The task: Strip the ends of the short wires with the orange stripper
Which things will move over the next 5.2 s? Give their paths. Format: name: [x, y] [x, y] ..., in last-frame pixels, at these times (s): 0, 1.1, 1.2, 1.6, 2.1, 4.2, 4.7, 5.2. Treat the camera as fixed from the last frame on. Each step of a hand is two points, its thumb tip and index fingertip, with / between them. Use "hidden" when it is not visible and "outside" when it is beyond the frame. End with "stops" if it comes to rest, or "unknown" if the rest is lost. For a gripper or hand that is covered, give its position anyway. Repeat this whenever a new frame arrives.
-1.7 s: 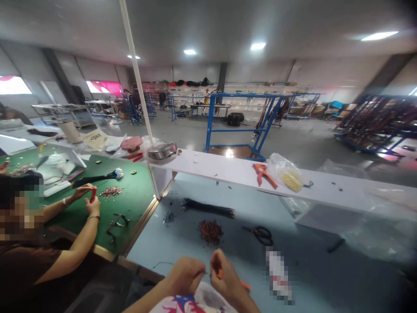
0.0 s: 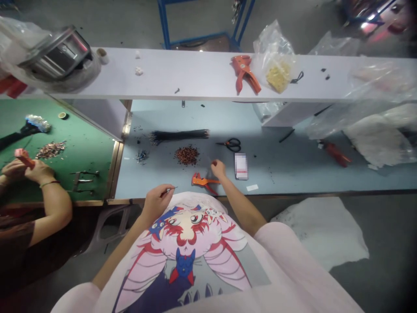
short black wire: [169, 190] [178, 181] [182, 182] [184, 184] [181, 189] hidden hidden [151, 170]
left hand: [172, 190]/[173, 190] [179, 183]/[181, 184] [182, 185]/[184, 186] [181, 188]/[184, 186] [184, 191]/[185, 186] unknown
right hand: [209, 164]/[210, 161] [186, 185]/[182, 178] [187, 184]/[185, 183] [192, 177]/[193, 179] [185, 190]/[187, 191] [206, 185]/[206, 177] [206, 183]/[205, 176] [205, 175]/[201, 175]

